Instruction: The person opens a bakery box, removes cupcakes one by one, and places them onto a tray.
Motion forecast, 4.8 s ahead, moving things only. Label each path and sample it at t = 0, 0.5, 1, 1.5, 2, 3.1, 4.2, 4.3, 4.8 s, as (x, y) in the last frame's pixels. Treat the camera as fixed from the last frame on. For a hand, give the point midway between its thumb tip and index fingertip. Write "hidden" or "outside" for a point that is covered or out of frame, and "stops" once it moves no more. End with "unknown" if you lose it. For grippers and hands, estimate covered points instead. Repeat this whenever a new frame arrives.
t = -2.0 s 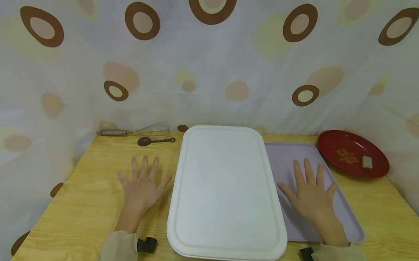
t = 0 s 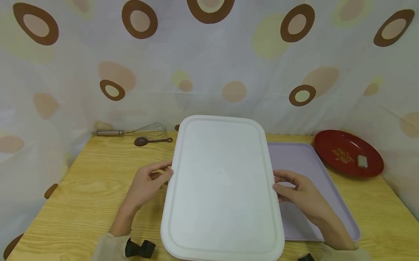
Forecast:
white rectangular box lid: (222, 180) (215, 171) (197, 167) (169, 170) (146, 178) (113, 189) (111, 198) stops
left hand: (180, 165) (172, 161) (156, 155) (128, 158) (107, 168) (81, 184) (82, 192) stops
right hand: (274, 176) (267, 166) (250, 161) (224, 163) (201, 165) (169, 182) (159, 192) stops

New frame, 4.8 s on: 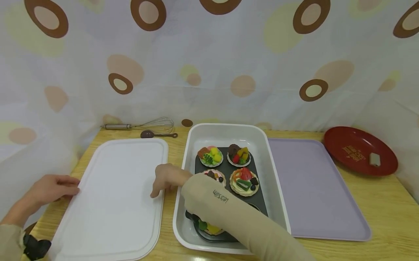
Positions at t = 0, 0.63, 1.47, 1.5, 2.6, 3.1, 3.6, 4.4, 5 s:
left hand: (90, 182) (118, 150) (175, 147) (177, 148) (193, 161) stops
right hand: (163, 186) (152, 162) (233, 139) (235, 139) (246, 149) (247, 156) (246, 157) (243, 156) (241, 152)

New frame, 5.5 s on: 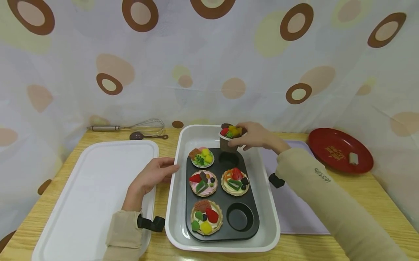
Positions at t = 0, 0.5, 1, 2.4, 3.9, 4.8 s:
brown cupcake with chocolate cookie and fruit topping: (230, 136) (243, 128) (258, 127) (273, 146) stops
right hand: (236, 136) (247, 129) (262, 128) (275, 146) (280, 135) (238, 146)

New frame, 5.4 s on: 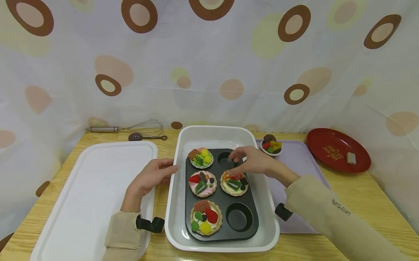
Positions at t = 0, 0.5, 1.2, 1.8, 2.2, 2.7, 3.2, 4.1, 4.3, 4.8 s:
tan cupcake with cream, strawberry and green toppings: (234, 183) (234, 182) (233, 182) (233, 181) (232, 181) (234, 181) (234, 180) (244, 157) (254, 151) (276, 144)
right hand: (233, 165) (241, 181) (237, 182) (239, 182) (237, 179) (238, 181) (238, 181) (246, 159) (255, 153) (277, 145)

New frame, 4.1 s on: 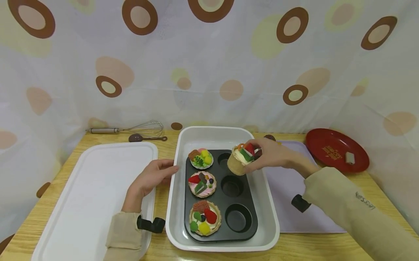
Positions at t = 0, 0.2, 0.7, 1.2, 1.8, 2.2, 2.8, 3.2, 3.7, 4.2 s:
tan cupcake with cream, strawberry and green toppings: (244, 157) (253, 151) (275, 144) (294, 153) (298, 156) (296, 151) stops
right hand: (246, 160) (255, 153) (277, 145) (292, 153) (299, 155) (298, 150) (295, 145) (283, 128) (253, 130) (229, 138)

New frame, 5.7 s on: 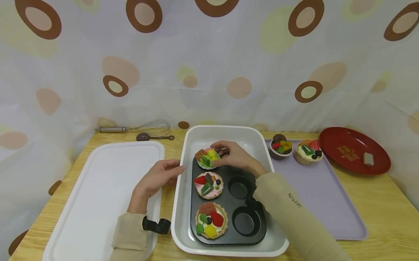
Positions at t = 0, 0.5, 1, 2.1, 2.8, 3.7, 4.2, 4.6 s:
brown cupcake with yellow fruit, greens and biscuit: (208, 159) (208, 159) (208, 159) (209, 158) (209, 151) (220, 140) (240, 138) (258, 141)
right hand: (216, 154) (216, 157) (214, 159) (214, 158) (213, 152) (223, 141) (243, 140) (260, 140)

